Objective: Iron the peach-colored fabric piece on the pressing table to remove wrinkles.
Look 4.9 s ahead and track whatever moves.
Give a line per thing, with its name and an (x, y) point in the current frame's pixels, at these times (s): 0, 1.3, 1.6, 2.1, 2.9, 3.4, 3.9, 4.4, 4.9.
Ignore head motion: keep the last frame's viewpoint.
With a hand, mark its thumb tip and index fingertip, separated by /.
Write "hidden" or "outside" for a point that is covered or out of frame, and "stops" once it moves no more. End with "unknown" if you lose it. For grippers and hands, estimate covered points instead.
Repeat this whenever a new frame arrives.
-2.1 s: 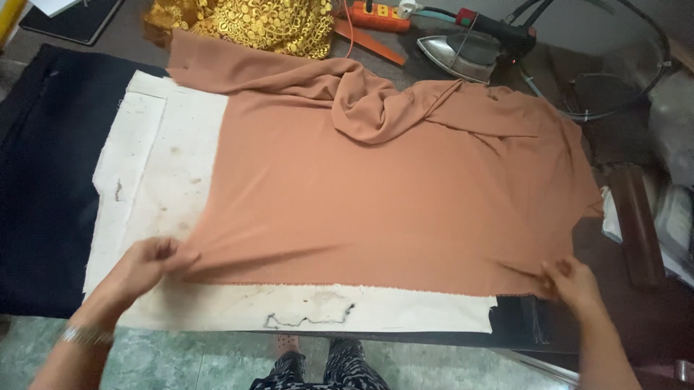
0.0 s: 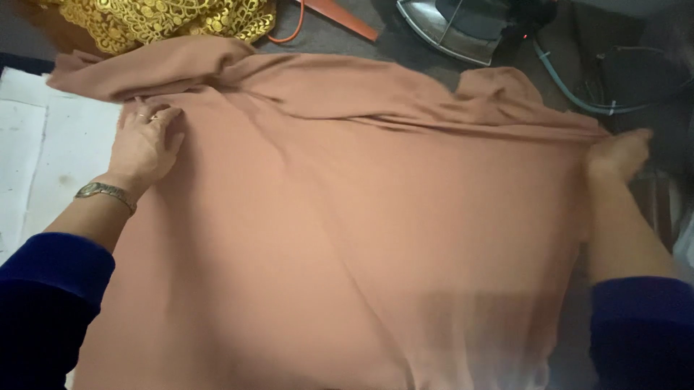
peach-colored fabric: (342, 227) (343, 223) (333, 225) (339, 226) (345, 224) (347, 225) (340, 227) (338, 218) (355, 221)
left hand: (179, 137)/(178, 112) (169, 137)/(174, 129) (148, 124)/(144, 105) (116, 200)/(96, 192) (123, 315)/(113, 305) (111, 311)/(94, 326) (122, 244)/(121, 227) (146, 132)/(139, 114) (193, 175)/(186, 148)
right hand: (607, 148)/(623, 138) (516, 143)/(524, 151) (534, 134)/(520, 142) (507, 270)/(536, 272) (503, 335)/(521, 339) (548, 378)/(556, 383) (495, 231)/(494, 228) (452, 130)/(455, 111) (434, 185)/(439, 178)

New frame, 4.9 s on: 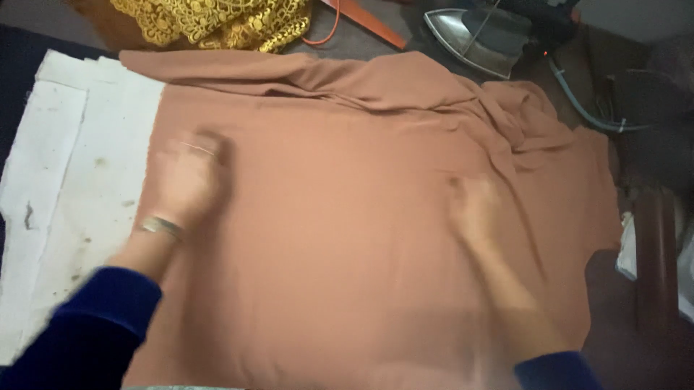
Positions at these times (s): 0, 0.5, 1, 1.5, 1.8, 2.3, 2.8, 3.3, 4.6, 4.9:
peach-colored fabric: (369, 222) (365, 232) (344, 240) stops
steam iron: (493, 38) (493, 38) (493, 38) (493, 38) (490, 29) (491, 38) (476, 192) (445, 314) (182, 342) (315, 347)
left hand: (218, 168)/(215, 141) (214, 259)/(207, 222) (206, 251)/(195, 213) (163, 224)/(148, 191) (166, 230)/(149, 198) (173, 233)/(153, 201) (166, 226)/(148, 197) (119, 294)/(88, 234) (87, 244)/(88, 216) (78, 264)/(79, 227)
right hand: (449, 191)/(453, 185) (431, 259)/(443, 244) (400, 276)/(412, 244) (514, 179)/(524, 167) (524, 27)/outside (479, 23)/(515, 28) (490, 173)/(494, 161) (446, 317)/(472, 316) outside/(167, 358) (265, 385)/(315, 367)

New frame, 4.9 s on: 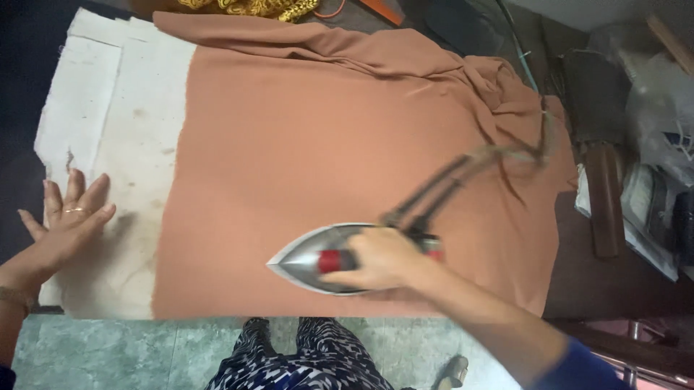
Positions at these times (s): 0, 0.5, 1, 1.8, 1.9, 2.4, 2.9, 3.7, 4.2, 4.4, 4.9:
steam iron: (352, 258) (484, 258) (396, 245) (233, 223) (281, 220) (479, 228) (417, 214) (202, 216) (374, 233) (379, 245) (225, 222)
left hand: (113, 209)/(105, 179) (137, 221)/(110, 176) (129, 213)/(111, 177) (87, 192)/(93, 173) (96, 197)/(94, 173) (128, 208)/(98, 177) (130, 207)/(110, 179) (99, 206)/(97, 185) (98, 211)/(99, 188) (97, 210)/(97, 188) (100, 216)/(96, 189)
right hand: (319, 281)/(356, 272) (481, 253)/(515, 266) (376, 248)/(394, 245) (174, 223)/(223, 220) (231, 219)/(271, 218) (470, 208)/(498, 217) (406, 203)/(439, 219) (132, 223)/(198, 204) (362, 235)/(402, 227) (368, 258)/(380, 240) (166, 222)/(219, 214)

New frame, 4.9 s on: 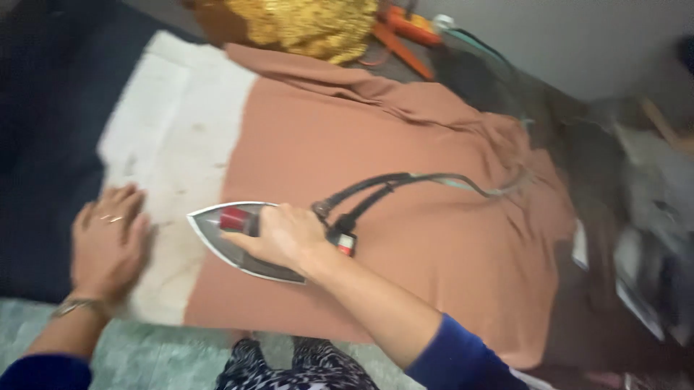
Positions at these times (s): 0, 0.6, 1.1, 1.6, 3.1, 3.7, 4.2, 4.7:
steam iron: (266, 241) (478, 260) (461, 245) (318, 214) (275, 183) (297, 160) (419, 214) (491, 241)
right hand: (224, 236)/(264, 233) (466, 235)/(488, 257) (450, 229)/(470, 246) (294, 208)/(339, 205) (229, 172)/(284, 172) (263, 142)/(308, 145) (406, 195)/(436, 206) (491, 214)/(508, 238)

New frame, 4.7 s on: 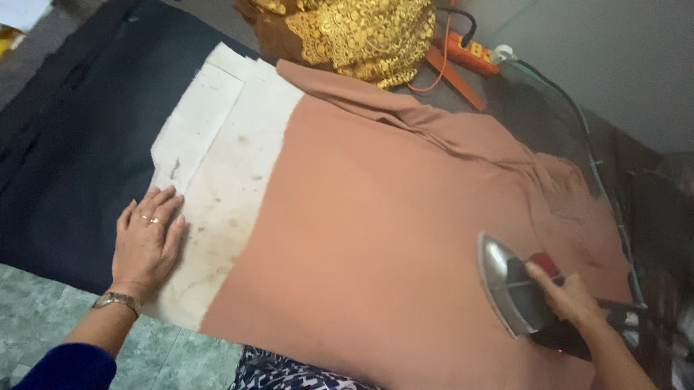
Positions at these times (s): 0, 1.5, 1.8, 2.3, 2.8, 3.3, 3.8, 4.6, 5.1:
steam iron: (526, 292) (454, 201) (534, 248) (466, 260) (316, 180) (293, 260) (447, 304) (573, 205) (545, 114)
right hand: (529, 263)/(546, 293) (442, 176)/(463, 191) (532, 214)/(550, 244) (458, 235)/(485, 258) (288, 151)/(323, 161) (251, 266)/(294, 261) (431, 288)/(458, 309) (569, 188)/(589, 192) (543, 103)/(551, 103)

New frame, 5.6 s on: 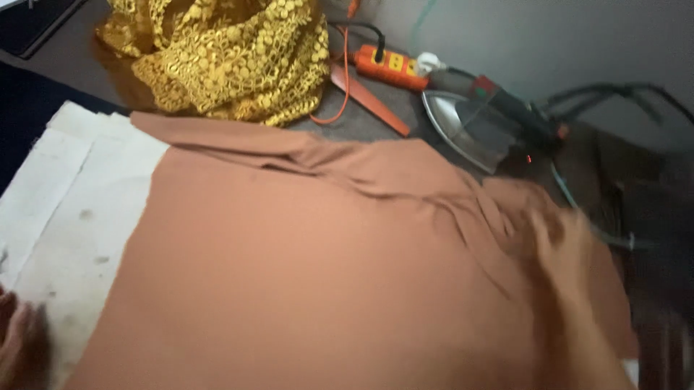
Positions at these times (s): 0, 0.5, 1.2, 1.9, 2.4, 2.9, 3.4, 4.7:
peach-colored fabric: (342, 276) (342, 276) (363, 283) (347, 301) (332, 307) (338, 278) (340, 279) (340, 285)
left hand: (23, 303)/(14, 292) (125, 291)/(96, 279) (81, 350)/(24, 371) (76, 380)/(69, 383) (203, 212)/(199, 194) (215, 149)/(213, 122) (218, 173)/(223, 145) (161, 219)/(164, 208)
right hand: (537, 214)/(543, 224) (503, 383)/(521, 379) outside outside (485, 279)/(480, 248) (524, 225)/(532, 213) (537, 241)/(545, 227) (528, 332)/(534, 319)

